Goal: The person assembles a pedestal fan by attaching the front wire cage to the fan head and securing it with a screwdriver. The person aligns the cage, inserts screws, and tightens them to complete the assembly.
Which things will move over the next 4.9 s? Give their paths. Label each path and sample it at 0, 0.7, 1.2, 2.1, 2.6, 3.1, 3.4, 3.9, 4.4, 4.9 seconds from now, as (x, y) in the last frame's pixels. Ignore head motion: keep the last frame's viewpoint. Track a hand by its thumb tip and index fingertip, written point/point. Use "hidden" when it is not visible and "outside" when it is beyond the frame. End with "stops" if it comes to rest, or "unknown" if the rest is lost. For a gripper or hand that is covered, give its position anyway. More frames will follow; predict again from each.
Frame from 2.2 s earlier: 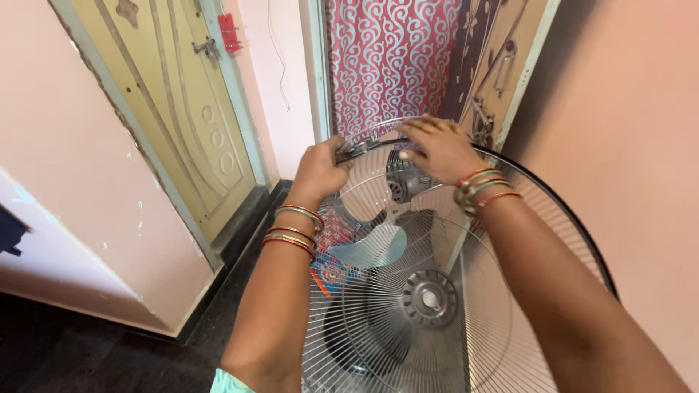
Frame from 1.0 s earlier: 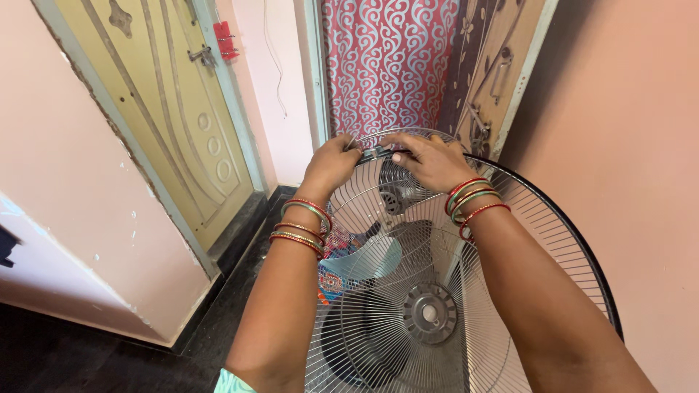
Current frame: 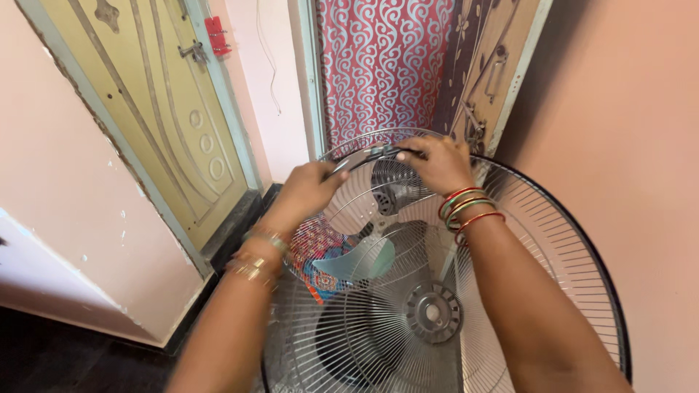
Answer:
front wire fan cage with black rim: (434, 310) (440, 313) (448, 303) (357, 251) (328, 287) (256, 322) (239, 332) (260, 344) (312, 371) (305, 370)
yellow-handled screwdriver: (340, 166) (277, 263) (247, 286) (159, 351) (124, 291) (39, 317) (20, 334) (125, 371) outside outside
left hand: (346, 175)/(335, 180) (288, 273)/(273, 265) outside/(299, 380) (187, 248)/(172, 254) (206, 258)/(199, 267) (138, 283)/(134, 290) (122, 311)/(119, 309) (202, 335)/(197, 327) outside outside
right hand: (398, 157)/(397, 149) (408, 149)/(413, 141) (433, 116)/(440, 111) (523, 127)/(518, 129) (480, 242)/(475, 245) (398, 285)/(395, 280) (377, 289)/(385, 298) (323, 266)/(305, 277) (313, 322)/(311, 310) (306, 372)/(294, 349)

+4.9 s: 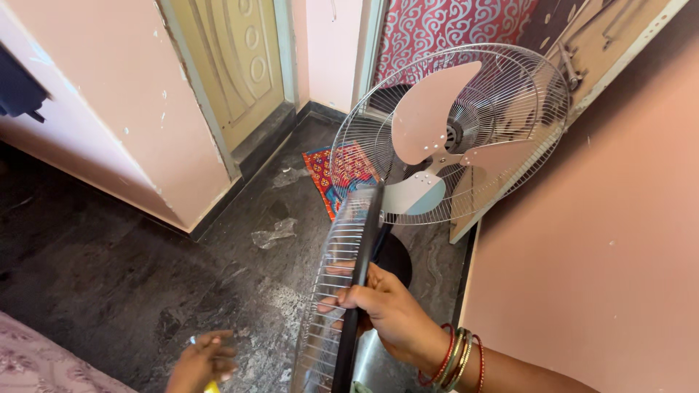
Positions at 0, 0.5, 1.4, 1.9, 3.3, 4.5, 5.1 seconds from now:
front wire fan cage with black rim: (344, 295) (334, 284) (401, 213) (422, 162) (404, 147) (431, 136) (408, 128)
yellow-handled screwdriver: (208, 377) (199, 289) hidden hidden hidden hidden (309, 209)
left hand: (217, 337)/(230, 333) (185, 255)/(199, 246) (254, 256)/(266, 248) (241, 213)/(254, 195) (259, 185)/(275, 171) (275, 176)/(295, 158) (269, 189)/(286, 174)
right hand: (347, 297)/(333, 272) (404, 304)/(349, 263) outside/(651, 173) (632, 158)/(619, 142) (576, 151)/(551, 148) (544, 180)/(532, 169) (561, 176)/(549, 164)

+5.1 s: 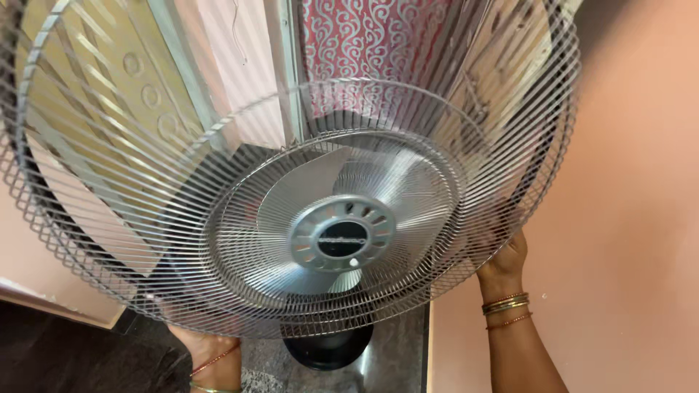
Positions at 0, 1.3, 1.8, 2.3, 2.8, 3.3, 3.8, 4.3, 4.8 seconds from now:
front wire fan cage with black rim: (322, 186) (313, 182) (315, 186) (302, 183) (266, 224) (333, 339) (340, 356) (326, 366) (359, 379)
yellow-handled screwdriver: (224, 299) hidden hidden (265, 297) (129, 363) (245, 275) (252, 280) (228, 326) (222, 361)
left hand: (163, 289)/(188, 262) (172, 317)/(187, 278) (178, 314)/(193, 276) (184, 310)/(200, 275) (53, 364)/(58, 321) (347, 308)/(327, 275) (355, 298)/(330, 289) (332, 337)/(307, 324) (331, 346)/(304, 344)
right hand: (513, 212)/(496, 200) (474, 221)/(458, 210) (475, 218)/(459, 211) (475, 219)/(459, 212) (517, 198)/(492, 197) (382, 284)/(393, 281) (379, 295)/(396, 285) (389, 313)/(393, 292) (386, 322)/(394, 313)

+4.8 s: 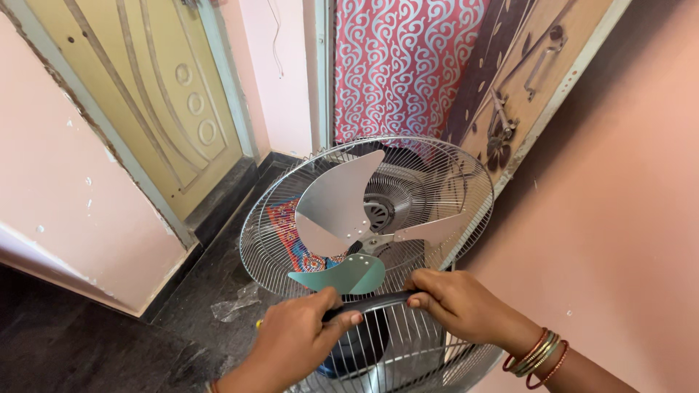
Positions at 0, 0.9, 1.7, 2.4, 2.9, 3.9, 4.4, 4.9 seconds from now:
front wire fan cage with black rim: (382, 349) (365, 360) (346, 297) (372, 238) (375, 246) (367, 271) (363, 259) (356, 254)
yellow-handled screwdriver: (261, 324) hidden (110, 327) (228, 288) (233, 297) hidden hidden hidden
left hand: (359, 318)/(332, 317) (353, 351)/(330, 350) (120, 270)/(137, 268) (183, 269)/(201, 255) (171, 282)/(201, 258) (202, 293)/(217, 282) (198, 293)/(212, 280) (191, 281)/(207, 265)
right hand: (409, 300)/(415, 294) (405, 328)/(413, 316) (491, 255)/(484, 263) (565, 206)/(543, 217) (529, 225)/(515, 216) (508, 231)/(491, 227) (510, 222)/(490, 221) (508, 225)/(496, 228)

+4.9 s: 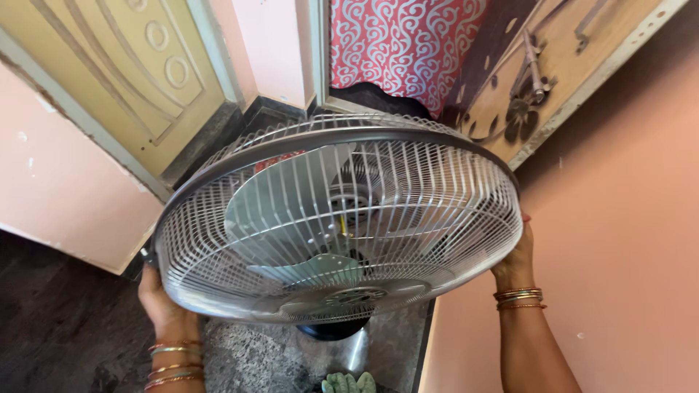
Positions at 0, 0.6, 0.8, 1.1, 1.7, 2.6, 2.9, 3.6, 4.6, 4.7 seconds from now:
front wire fan cage with black rim: (341, 235) (381, 234) (385, 219) (380, 231) (369, 240) (368, 240) (365, 234) (378, 226) (427, 220) (417, 220)
left hand: (151, 260)/(171, 241) (122, 236)/(156, 238) (124, 202)/(156, 216) (182, 190)/(180, 205) (189, 219)/(181, 234) (183, 233)/(175, 237) (181, 226)/(174, 232) (192, 222)/(183, 231) (189, 255)/(202, 257) (207, 269)/(227, 275)
right hand: (524, 208)/(509, 211) (534, 225)/(519, 219) (525, 233)/(510, 225) (510, 244)/(497, 233) (504, 243)/(493, 233) (500, 240)/(493, 231) (499, 236)/(487, 228) (492, 280)/(470, 261) (472, 288)/(451, 274) (465, 284)/(443, 272)

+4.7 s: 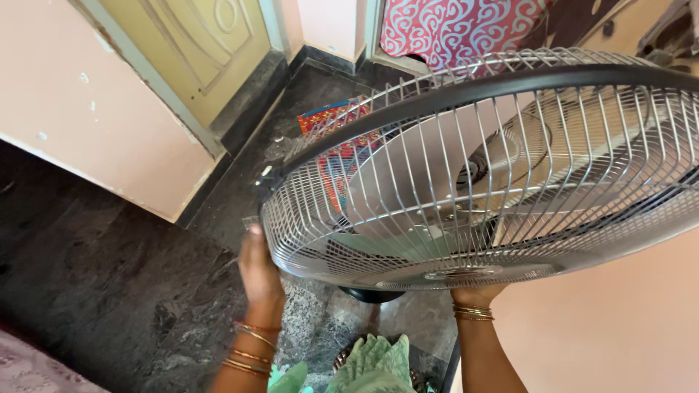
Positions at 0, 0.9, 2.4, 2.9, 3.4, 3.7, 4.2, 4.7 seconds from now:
front wire fan cage with black rim: (475, 188) (466, 181) (432, 174) (413, 176) (408, 196) (423, 202) (433, 206) (453, 213)
yellow-handled screwdriver: hidden hidden (323, 304) (322, 307) (335, 310) (347, 301) (358, 303) (363, 304)
left hand: (253, 227)/(272, 234) (254, 224)/(269, 228) (334, 271)/(335, 268) (319, 265)/(323, 272) (318, 267)/(327, 269) (314, 264)/(328, 266) (324, 257)/(338, 262) (317, 258)/(350, 261)
right hand: (513, 258)/(491, 244) (523, 257)/(498, 241) (510, 248)/(495, 237) (583, 230)/(563, 211) (675, 119)/(652, 106) (613, 93)/(602, 77) (478, 96)/(459, 61) (274, 193)/(280, 166)

